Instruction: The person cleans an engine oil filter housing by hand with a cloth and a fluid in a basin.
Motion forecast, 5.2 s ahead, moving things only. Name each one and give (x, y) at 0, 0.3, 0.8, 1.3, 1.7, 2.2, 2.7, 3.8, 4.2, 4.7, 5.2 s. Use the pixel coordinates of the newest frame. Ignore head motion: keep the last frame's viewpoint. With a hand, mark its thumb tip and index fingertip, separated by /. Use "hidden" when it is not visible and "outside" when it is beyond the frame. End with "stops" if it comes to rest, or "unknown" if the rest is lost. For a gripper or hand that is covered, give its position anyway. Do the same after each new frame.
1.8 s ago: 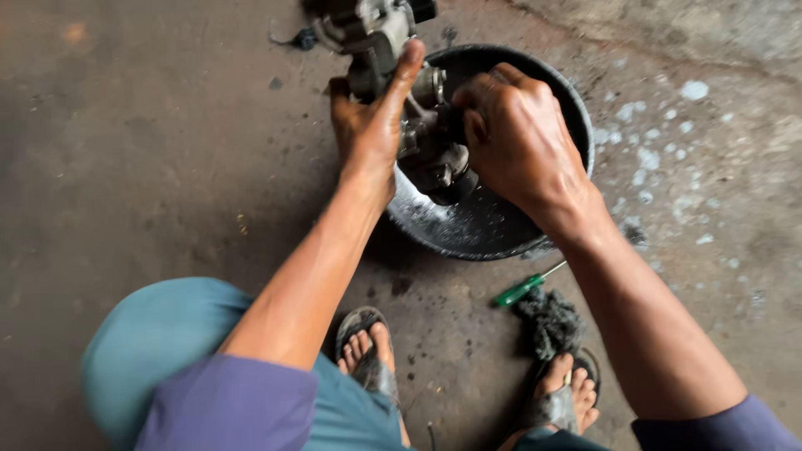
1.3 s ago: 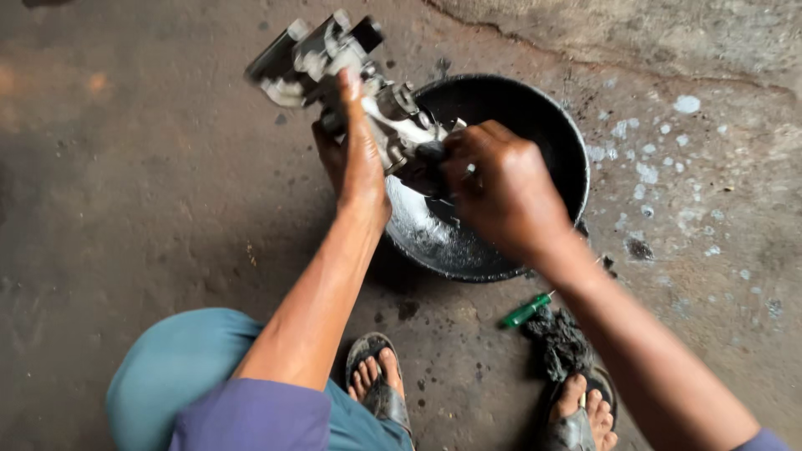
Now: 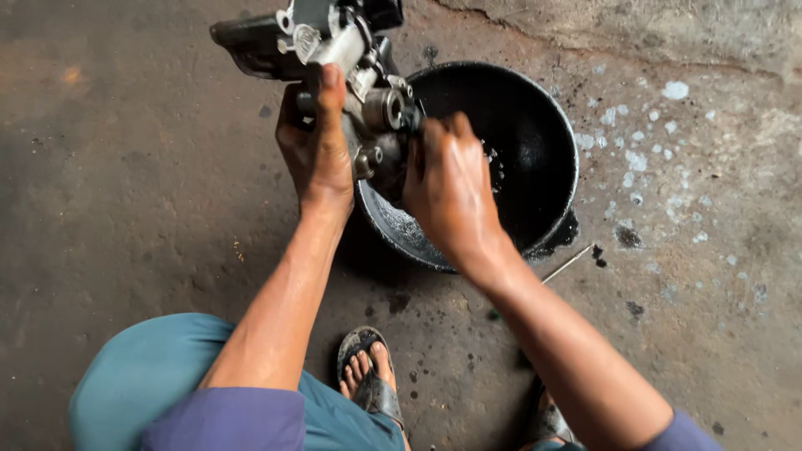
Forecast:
metal oil filter housing: (366, 100) (368, 109) (385, 138) (394, 147) (401, 150) (382, 136) (367, 127) (393, 101) (425, 94) (437, 102) (436, 110)
dark gray cleaning rag: (412, 121) (436, 103) (389, 76) (384, 55) (399, 50) (404, 62) (440, 118) (479, 100) (505, 110) (492, 113) (509, 132)
left hand: (327, 73)/(328, 66) (319, 77)/(332, 69) (342, 87)/(361, 86) (373, 99)/(376, 91) (378, 99)/(377, 97) (324, 90)/(353, 79) (281, 83)/(324, 67) (348, 117)/(410, 107) (401, 109)/(438, 100) (446, 134)/(465, 128) (448, 140)/(457, 124)
right hand: (417, 140)/(422, 135) (439, 142)/(437, 128) (420, 97)/(402, 73) (411, 78)/(380, 36) (413, 63)/(401, 33) (435, 98)/(426, 78) (451, 131)/(457, 113) (477, 102)/(493, 90) (500, 153)/(504, 125) (484, 156)/(493, 124) (508, 153)/(525, 163)

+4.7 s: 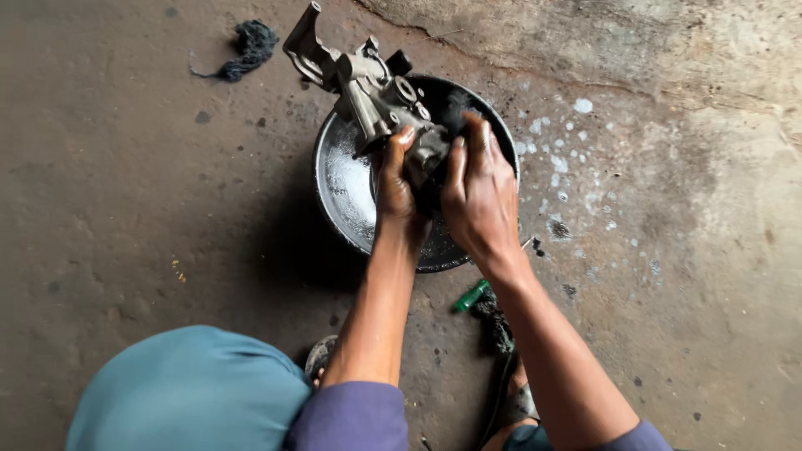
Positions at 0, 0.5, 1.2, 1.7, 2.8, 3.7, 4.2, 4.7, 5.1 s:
metal oil filter housing: (391, 106) (392, 114) (386, 144) (396, 136) (430, 147) (399, 167) (413, 172) (424, 150) (434, 178)
dark gray cleaning rag: (457, 115) (462, 134) (471, 149) hidden hidden hidden (463, 153) (521, 112) (466, 149)
left hand: (402, 137)/(416, 132) (409, 141)/(408, 128) (408, 148)/(450, 144) (408, 168)/(435, 150) (416, 175)/(445, 167) (410, 191)/(427, 179) (424, 197)/(438, 188) (431, 183)/(453, 181) (441, 185)/(471, 201)
right hand: (454, 153)/(455, 126) (467, 151)/(473, 162) (454, 186)/(459, 164) (481, 157)/(501, 205) (469, 222)/(452, 212) (452, 173)/(455, 125) (472, 165)/(480, 142) (517, 107)/(530, 140) (451, 170)/(493, 169)

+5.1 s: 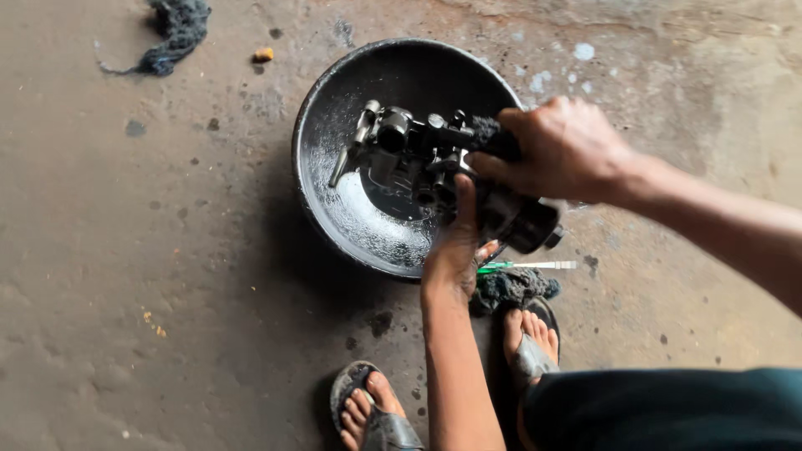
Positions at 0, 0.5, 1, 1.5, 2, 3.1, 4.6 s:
metal oil filter housing: (449, 169) (409, 182) (435, 219) (428, 214) (423, 215) (423, 198) (378, 196)
dark gray cleaning rag: (491, 134) (432, 206) (373, 131) (389, 144) (394, 132) (477, 167) (476, 246)
left hand: (463, 180)/(485, 186) (376, 161)/(374, 159) (400, 176)/(407, 170) (401, 176)/(399, 170) (373, 202)/(392, 189) (357, 187)/(380, 160) (294, 233)/(312, 169)
right hand: (476, 162)/(522, 156) (444, 202)/(460, 194) (421, 159)/(386, 134) (414, 151)/(398, 138) (421, 145)/(408, 124) (496, 185)/(472, 177) (492, 254)/(475, 229)

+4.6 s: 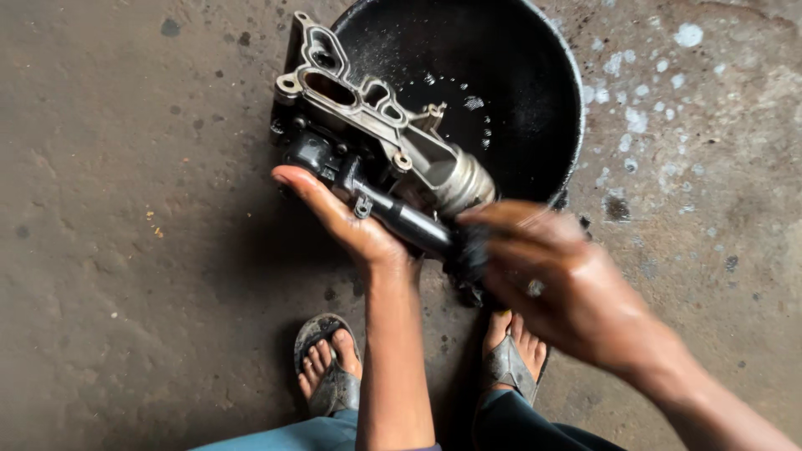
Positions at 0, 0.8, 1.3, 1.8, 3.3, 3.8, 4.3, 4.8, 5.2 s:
metal oil filter housing: (386, 157) (381, 165) (407, 172) (391, 173) (401, 184) (404, 185) (413, 195) (450, 190) (444, 190)
dark gray cleaning rag: (467, 251) (451, 193) (493, 137) (534, 236) hidden hidden (392, 144) (464, 3) (487, 42)
left hand: (277, 177)/(322, 107) (273, 181)/(325, 112) (286, 180)/(348, 113) (273, 194)/(341, 114) (289, 179)/(359, 118) (295, 186)/(360, 132) (324, 183)/(404, 144) (339, 168)/(420, 163) (328, 169)/(400, 159)
right hand: (483, 265)/(472, 231) (438, 273)/(444, 201) (502, 139)/(464, 155) (540, 262)/(510, 234) (554, 171)/(521, 184) (440, 192)/(428, 108) (422, 153)/(393, 116) (480, 18)/outside (513, 63)/(488, 60)

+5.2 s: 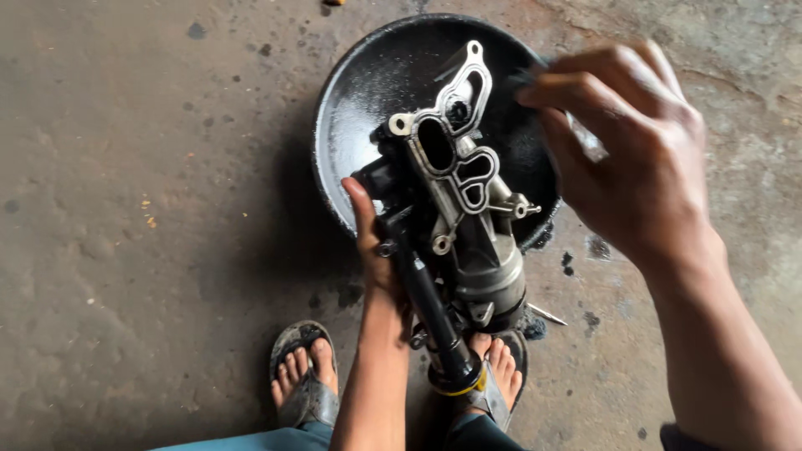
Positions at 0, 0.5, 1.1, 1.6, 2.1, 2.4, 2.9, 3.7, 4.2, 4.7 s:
metal oil filter housing: (457, 213) (466, 216) (484, 209) (444, 225) (433, 244) (441, 240) (448, 242) (459, 174) (464, 228) (473, 231)
dark gray cleaning rag: (520, 85) (508, 94) (514, 85) (449, 159) (459, 153) (472, 201) (565, 152) (519, 164) (503, 137) (512, 92)
left hand: (351, 183)/(420, 180) (363, 191)/(427, 181) (435, 198)/(462, 218) (342, 192)/(399, 171) (357, 206)/(401, 185) (360, 205)/(396, 181) (348, 214)/(370, 175) (491, 173)/(387, 146) (407, 156)/(444, 155) (410, 175)/(461, 182)
right hand: (540, 105)/(520, 100) (504, 124)/(489, 95) (508, 87)/(512, 62) (487, 157)/(473, 128) (484, 171)/(479, 158) (506, 204)/(492, 196) (539, 174)/(533, 168) (520, 182)/(531, 159) (482, 170)/(481, 140) (480, 113)/(489, 88)

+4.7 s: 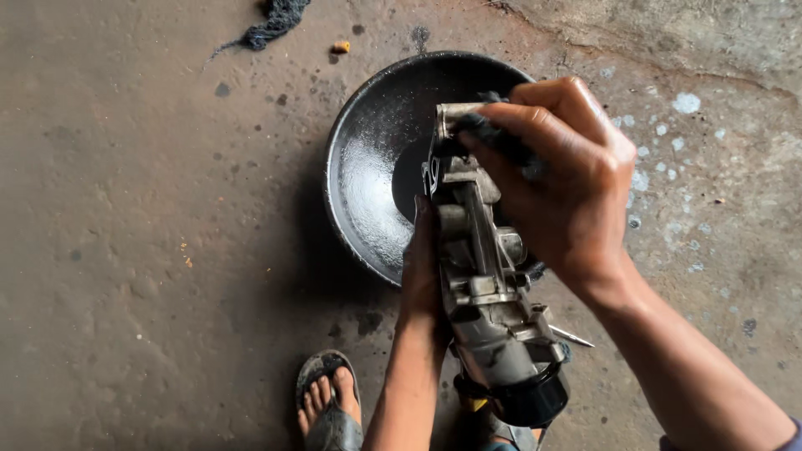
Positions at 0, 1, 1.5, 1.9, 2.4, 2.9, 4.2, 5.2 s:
metal oil filter housing: (482, 257) (467, 264) (419, 279) (433, 272) (413, 252) (437, 230) (432, 244) (418, 255)
dark gray cleaning rag: (495, 129) (504, 82) (423, 216) (471, 171) (513, 187) (456, 184) (461, 179) (458, 198)
left hand: (417, 207)/(469, 210) (403, 207)/(464, 209) (385, 274)/(454, 265) (401, 234)/(474, 222) (378, 219)/(460, 197) (337, 221)/(426, 189) (381, 241)/(414, 219) (365, 259)/(391, 234)
right hand: (468, 150)/(473, 128) (507, 102)/(507, 95) (445, 248)/(442, 242) (505, 187)/(473, 171) (530, 219)/(504, 218) (468, 234)/(467, 172) (506, 219)/(471, 189) (471, 224)/(479, 187)

